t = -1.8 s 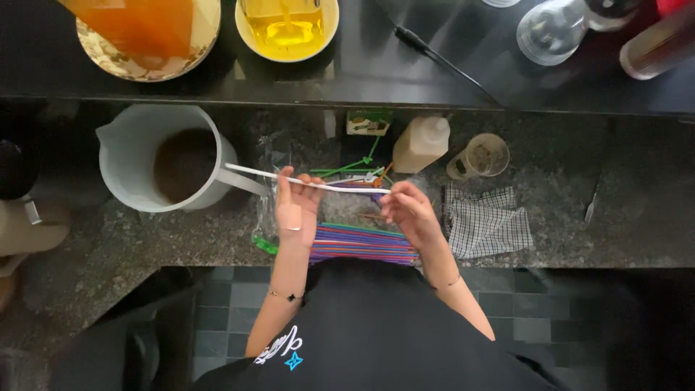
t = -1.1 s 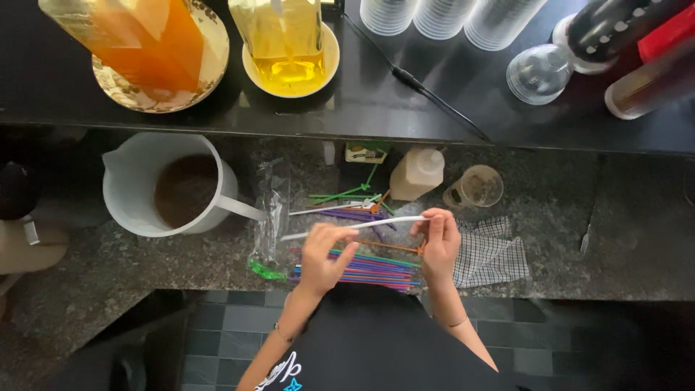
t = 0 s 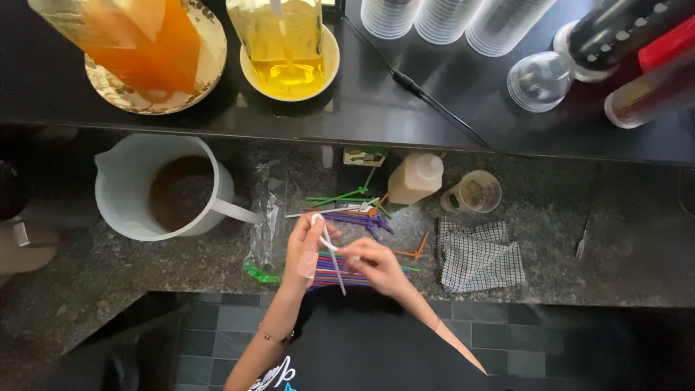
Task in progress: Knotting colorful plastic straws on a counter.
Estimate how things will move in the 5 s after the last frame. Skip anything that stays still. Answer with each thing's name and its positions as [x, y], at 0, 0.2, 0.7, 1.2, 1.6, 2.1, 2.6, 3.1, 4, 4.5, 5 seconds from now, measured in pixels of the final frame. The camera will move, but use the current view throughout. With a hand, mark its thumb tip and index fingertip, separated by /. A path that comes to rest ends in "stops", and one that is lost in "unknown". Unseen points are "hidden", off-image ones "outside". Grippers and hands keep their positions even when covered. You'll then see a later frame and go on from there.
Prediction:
white plastic straw: [327, 239] [328, 240] [334, 247] [322, 267] [282, 298] [334, 319] [423, 323] [513, 362] [325, 281] [335, 228] [324, 208]
left hand: [319, 222]/[328, 226] [318, 229]/[327, 235] [345, 250]/[353, 241] [347, 261]/[356, 255] [320, 263]/[333, 257] [347, 266]/[360, 258] [379, 262]/[391, 263] [421, 264]/[422, 263] [351, 268]/[351, 254] [348, 226]/[348, 220] [336, 253]/[344, 236]
right hand: [350, 263]/[341, 255] [359, 234]/[351, 221] [365, 231]/[361, 221] [362, 265]/[360, 264] [333, 275]/[330, 268] [358, 271]/[361, 261] [395, 262]/[390, 255] [422, 288]/[426, 258] [381, 259]/[380, 255] [400, 250]/[401, 246] [367, 258]/[370, 253]

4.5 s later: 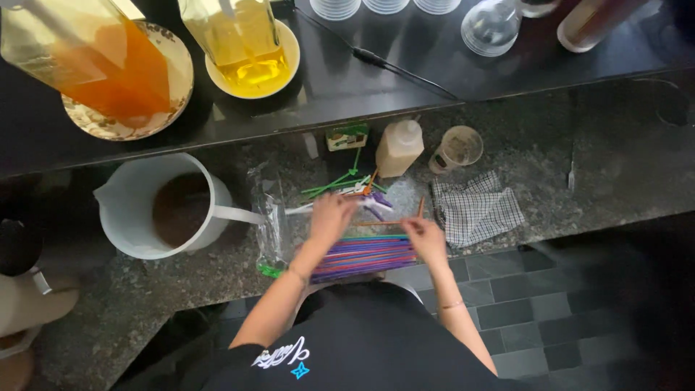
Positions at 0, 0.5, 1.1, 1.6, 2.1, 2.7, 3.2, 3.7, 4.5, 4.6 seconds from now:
white plastic straw: [339, 204] [325, 186] stops
green plastic straw: [371, 237] [371, 237] [345, 228] [373, 191] [377, 197] [331, 151] [352, 219] [325, 218] [338, 213] [340, 213]
left hand: [353, 211]/[352, 206] [348, 241]/[352, 223] [334, 239]/[334, 232] [371, 230]/[366, 205] [370, 239]/[372, 232] [343, 201]/[350, 200] [364, 224]/[368, 234] [346, 217]/[346, 219] [340, 217]/[352, 224] [344, 217]/[354, 226]
right hand: [408, 223]/[409, 220] [378, 239]/[380, 233] [380, 237]/[375, 228] [377, 239]/[373, 227] [426, 196]/[413, 202] [392, 214]/[381, 220] [369, 208]/[363, 195] [357, 228]/[350, 215] [358, 229]/[358, 224] [359, 231]/[359, 227]

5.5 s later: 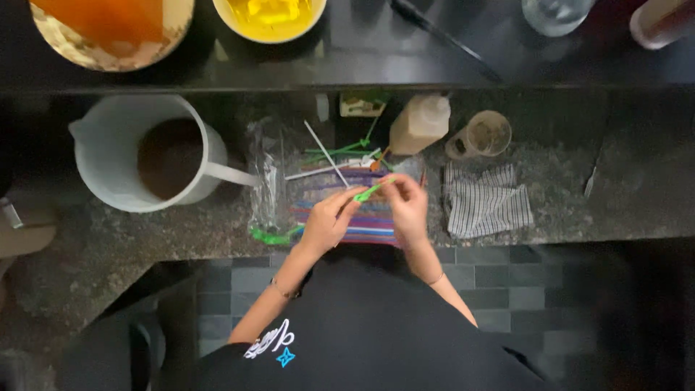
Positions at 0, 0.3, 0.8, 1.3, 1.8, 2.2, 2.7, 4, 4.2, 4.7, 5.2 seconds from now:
green plastic straw: [358, 199] [367, 181] [360, 149] [340, 168] stops
blue plastic straw: hidden hidden [368, 199] [367, 195] [377, 177] [356, 170] [342, 187] [364, 203] [364, 202] [373, 202] [365, 198]
knotted orange plastic straw: [411, 206] [411, 206] [409, 190] [399, 190] [403, 179] [407, 183] stops
left hand: [357, 202]/[363, 187] [353, 192]/[360, 181] [352, 180]/[356, 173] [338, 198]/[337, 193] [342, 198]/[346, 188] [354, 189]/[365, 188] [332, 156]/[339, 155] [354, 195]/[359, 182] [363, 191]/[364, 180] [366, 182]/[371, 172] [349, 181]/[375, 173]
right hand: [377, 189]/[376, 183] [411, 170]/[405, 168] [392, 204]/[395, 197] [405, 195]/[404, 189] [420, 186]/[420, 179] [368, 222]/[360, 211] [359, 251]/[358, 243] [379, 190]/[379, 185] [373, 200]/[371, 189] [380, 201]/[379, 191] [375, 189]/[377, 185]

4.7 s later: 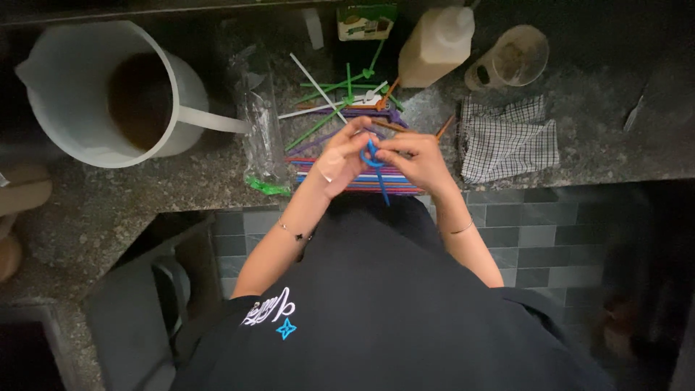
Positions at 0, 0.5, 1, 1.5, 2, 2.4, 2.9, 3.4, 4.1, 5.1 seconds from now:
blue plastic straw: [371, 157] [361, 153] [360, 140] [400, 142] [399, 129] [358, 105] [332, 132] stops
purple plastic straw: hidden hidden hidden hidden hidden hidden [369, 148] [447, 153] [453, 201] [371, 122]
left hand: [363, 136]/[368, 123] [343, 136]/[373, 124] [354, 131]/[369, 112] [400, 152]/[402, 122] [368, 139]/[381, 125] [354, 130]/[352, 103] [332, 155]/[333, 144] [345, 193]/[356, 163] [365, 190]/[395, 166] [368, 128]/[376, 121]
right hand: [378, 157]/[378, 145] [373, 143]/[375, 138] [373, 140]/[375, 133] [398, 141]/[404, 126] [502, 106]/[491, 104] [409, 154]/[411, 145] [405, 152]/[408, 146] [473, 179]/[474, 180] [467, 237]/[461, 236] [383, 173]/[378, 166]

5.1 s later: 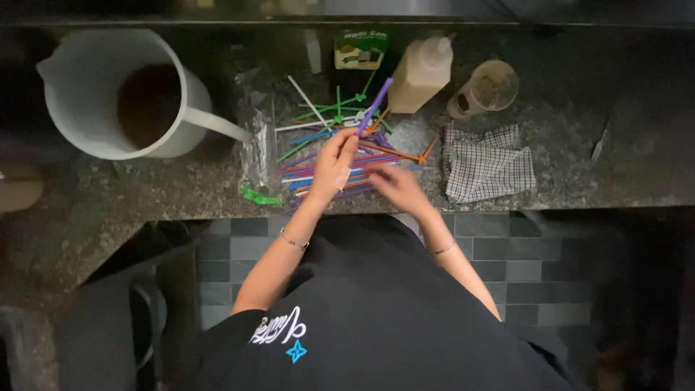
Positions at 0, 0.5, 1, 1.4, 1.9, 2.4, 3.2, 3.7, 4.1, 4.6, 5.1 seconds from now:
purple plastic straw: [358, 133] [388, 142] [359, 145] [369, 145] [356, 152] [353, 152] [358, 150] [356, 154] [358, 148] [365, 157] [353, 117]
left hand: [355, 138]/[362, 132] [373, 155]/[374, 144] [342, 142]/[352, 135] [368, 157]/[369, 149] [352, 150]/[354, 147] [344, 148]/[344, 140] [348, 139]/[355, 130] [347, 145]/[365, 130] [354, 145]/[360, 134] [363, 164]/[363, 145] [335, 130]/[351, 108]
right hand: [369, 182]/[364, 175] [462, 89]/[446, 95] [400, 145]/[389, 163] [377, 143]/[370, 137] [372, 156]/[373, 145] [363, 160]/[358, 145] [368, 150]/[365, 144] [366, 150]/[361, 144] [369, 150]/[370, 131] [375, 149]/[369, 133] [402, 116]/[399, 110]

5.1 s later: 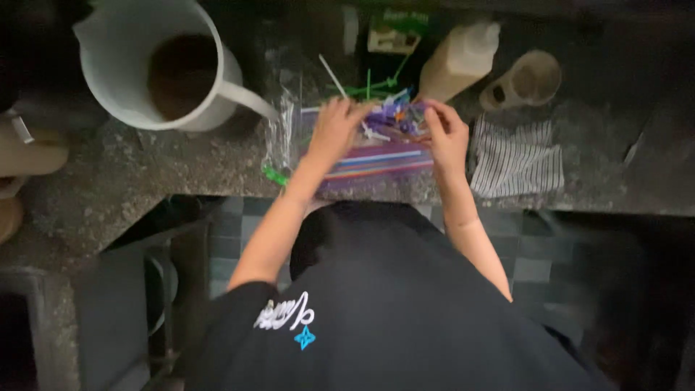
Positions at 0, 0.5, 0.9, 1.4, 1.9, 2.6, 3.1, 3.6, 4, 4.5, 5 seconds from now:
purple plastic straw: [375, 110] [340, 92] stops
purple plastic straw: hidden hidden [371, 147] [393, 99] [363, 92] [376, 102] [471, 78] [474, 172] [418, 138] [449, 151] [426, 149]
left hand: [355, 122]/[374, 100] [347, 169]/[350, 150] [330, 150]/[327, 132] [359, 153]/[362, 146] [406, 145]/[414, 136] [338, 69]/[350, 61] [425, 155]/[420, 129] [467, 174]/[476, 163] [407, 150]/[411, 145] [435, 164]/[447, 164] [416, 131]/[420, 135]
right hand: [426, 112]/[423, 105] [400, 157]/[400, 149] [419, 151]/[422, 145] [503, 137]/[514, 114] [421, 166]/[421, 162] [462, 193]/[466, 187] [512, 183]/[523, 177] [531, 164]/[501, 168] outside/[660, 146] [525, 138]/[503, 135] [451, 152]/[433, 154]

